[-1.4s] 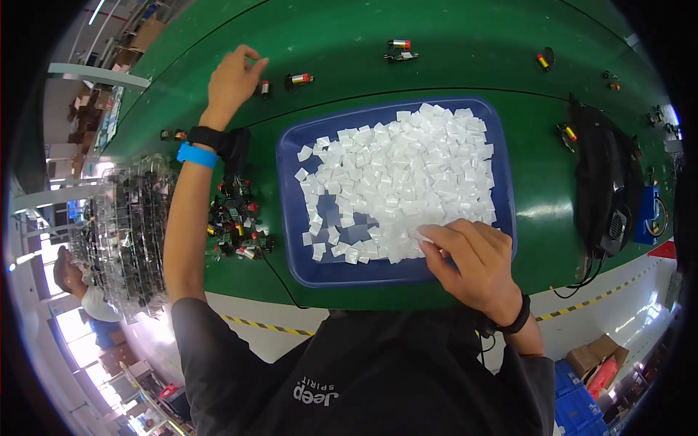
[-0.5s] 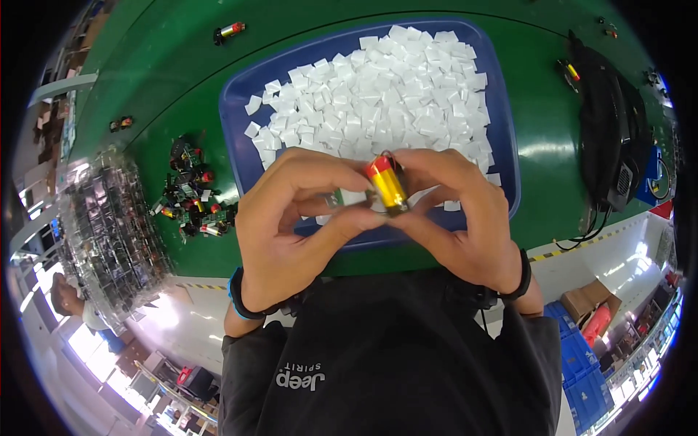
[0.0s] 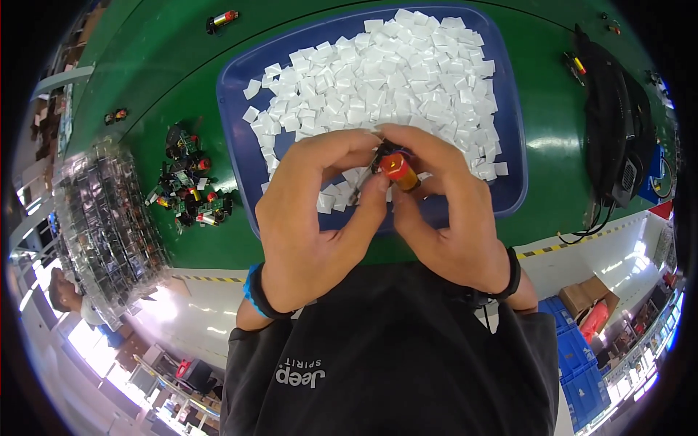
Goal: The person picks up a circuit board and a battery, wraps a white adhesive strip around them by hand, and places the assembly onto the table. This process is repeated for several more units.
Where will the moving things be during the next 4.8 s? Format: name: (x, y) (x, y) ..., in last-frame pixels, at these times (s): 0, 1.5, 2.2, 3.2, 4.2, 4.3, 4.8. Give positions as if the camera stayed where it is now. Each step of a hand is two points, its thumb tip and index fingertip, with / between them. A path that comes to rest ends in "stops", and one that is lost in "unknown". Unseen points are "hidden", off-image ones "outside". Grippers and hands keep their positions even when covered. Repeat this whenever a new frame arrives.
circuit board with red and yellow battery: (390, 171) (411, 198) (363, 139) (384, 168) (393, 198) (390, 189) (389, 182)
left hand: (377, 173)/(369, 142) (377, 226)/(374, 205) (300, 161)/(365, 171) (385, 202)/(367, 195) (353, 175)/(386, 168) (358, 160)/(386, 143) (368, 213)/(391, 158)
right hand: (399, 191)/(391, 129) (431, 186)/(440, 174) (429, 174)/(462, 128) (470, 118)/(467, 98) (420, 213)/(418, 205) (417, 209)/(416, 202) (419, 204)/(409, 186)

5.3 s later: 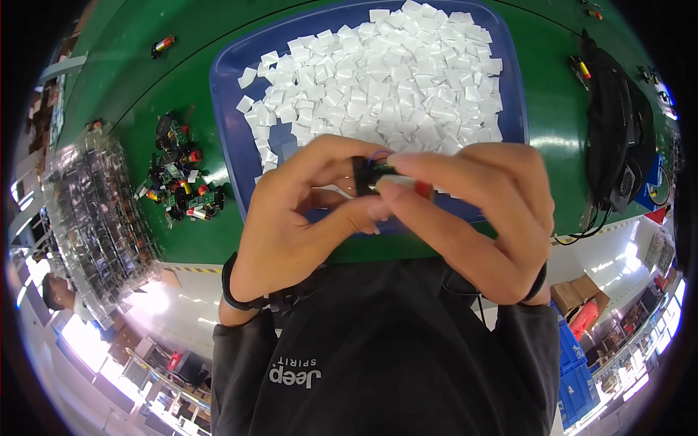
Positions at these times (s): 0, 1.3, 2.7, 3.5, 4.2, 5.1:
circuit board with red and yellow battery: (389, 179) (406, 173) (414, 129) (407, 150) (408, 169) (415, 194)
left hand: (384, 211)/(385, 156) (380, 183)/(377, 151) (329, 158)/(361, 164) (379, 181)/(384, 158) (363, 174)/(369, 161) (383, 197)/(412, 158)
right hand: (421, 205)/(412, 180) (416, 191)/(419, 138) (411, 157)/(392, 166) (418, 175)/(421, 163) (412, 186)/(418, 145) (431, 207)/(444, 193)

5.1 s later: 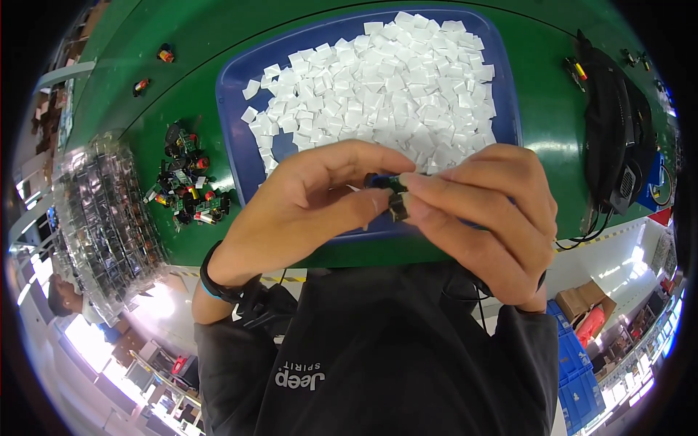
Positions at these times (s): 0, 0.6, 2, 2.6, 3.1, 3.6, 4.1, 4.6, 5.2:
circuit board with red and yellow battery: (393, 193) (389, 200) outside outside (192, 11) stops
circuit board with red and yellow battery: hidden hidden outside outside (398, 132) (403, 167) (414, 142) (399, 164) (393, 154)
left hand: (376, 200)/(404, 164) (383, 223)/(404, 182) (302, 1)/(297, 2) outside (370, 157)/(396, 114) (362, 192)/(382, 186) (356, 220)/(365, 184) (372, 196)/(370, 152) (359, 180)/(359, 133)
right hand: (420, 209)/(429, 194) (425, 216)/(425, 200) (516, 344)/(557, 298) (627, 302)/(611, 281) (430, 167)/(443, 147) (418, 200)/(433, 169) (425, 185)/(430, 147) (416, 182)/(422, 164) (428, 165)/(435, 117)

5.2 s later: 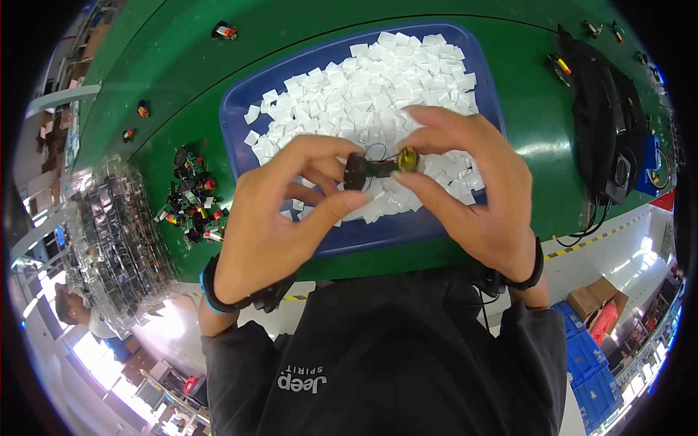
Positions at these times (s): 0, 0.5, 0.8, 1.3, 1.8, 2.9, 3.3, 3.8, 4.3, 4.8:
circuit board with red and yellow battery: (380, 168) (381, 174) (384, 186) (374, 196) (344, 177) (358, 20) outside stops
circuit board with red and yellow battery: hidden hidden hidden hidden hidden hidden outside outside (366, 141) (390, 152)
left hand: (350, 195)/(347, 151) (365, 178)/(352, 147) (366, 187)/(374, 152) (381, 218)/(387, 175) (351, 192)/(343, 147) (355, 37)/(354, 26) outside outside (336, 154)/(363, 125) (358, 183)/(381, 177)
right hand: (412, 175)/(412, 130) (412, 199)/(421, 185) (409, 215)/(415, 218) (417, 210)/(421, 205) (402, 220)/(419, 181) (425, 157)/(407, 133) (460, 196)/(452, 168) (468, 166)/(474, 140) (397, 179)/(398, 154) (408, 186)/(408, 145)

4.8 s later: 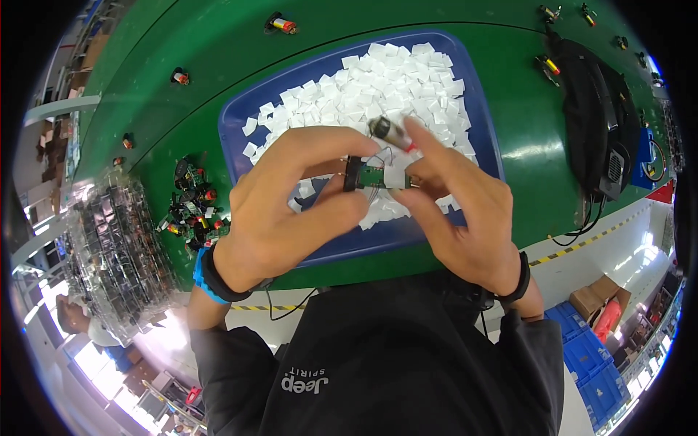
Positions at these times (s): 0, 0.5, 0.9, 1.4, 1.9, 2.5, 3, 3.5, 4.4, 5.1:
circuit board with red and yellow battery: (381, 160) (371, 174) (372, 175) (366, 178) (367, 181) (372, 190) (356, 216) (360, 199) (357, 195) (370, 188)
left hand: (351, 191)/(371, 185) (338, 185)/(339, 146) (354, 204)/(352, 175) (351, 205)/(344, 175) (356, 216)/(351, 184) (352, 219)/(352, 191) (345, 207)/(360, 185) (357, 216)/(367, 180) (355, 210)/(355, 162) (371, 197)/(369, 157)
right hand: (399, 193)/(396, 153) (403, 204)/(401, 196) (401, 198)/(402, 190) (395, 204)/(401, 192) (398, 202)/(402, 191) (394, 206)/(377, 168) (397, 221)/(388, 214) (410, 212)/(390, 188) (383, 225)/(399, 190) (390, 213)/(394, 180)

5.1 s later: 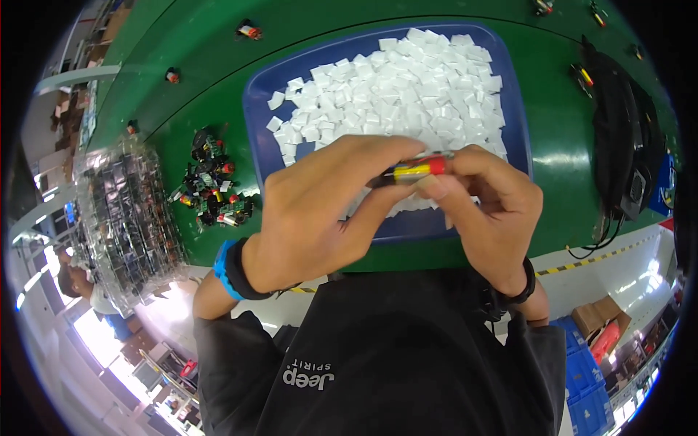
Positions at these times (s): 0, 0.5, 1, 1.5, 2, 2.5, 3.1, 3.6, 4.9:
circuit board with red and yellow battery: (411, 170) (232, 69) stops
circuit board with red and yellow battery: hidden hidden hidden (207, 164) (233, 137) (381, 190) (383, 187) (390, 189) (388, 198)
left hand: (402, 182)/(406, 140) (228, 51)/(222, 39) (201, 146)/(196, 129) (216, 158)/(204, 150) (235, 164)/(228, 143) (367, 216)/(380, 205) (366, 215)/(382, 211) (381, 225)/(372, 189) (373, 199)/(371, 180)
right hand: (419, 201)/(426, 167) (422, 220)/(415, 174) (418, 211)/(410, 187) (417, 211)/(412, 189) (376, 220)/(367, 191) (398, 224)/(403, 202) (413, 216)/(400, 178) (416, 223)/(398, 190) (411, 203)/(401, 168)

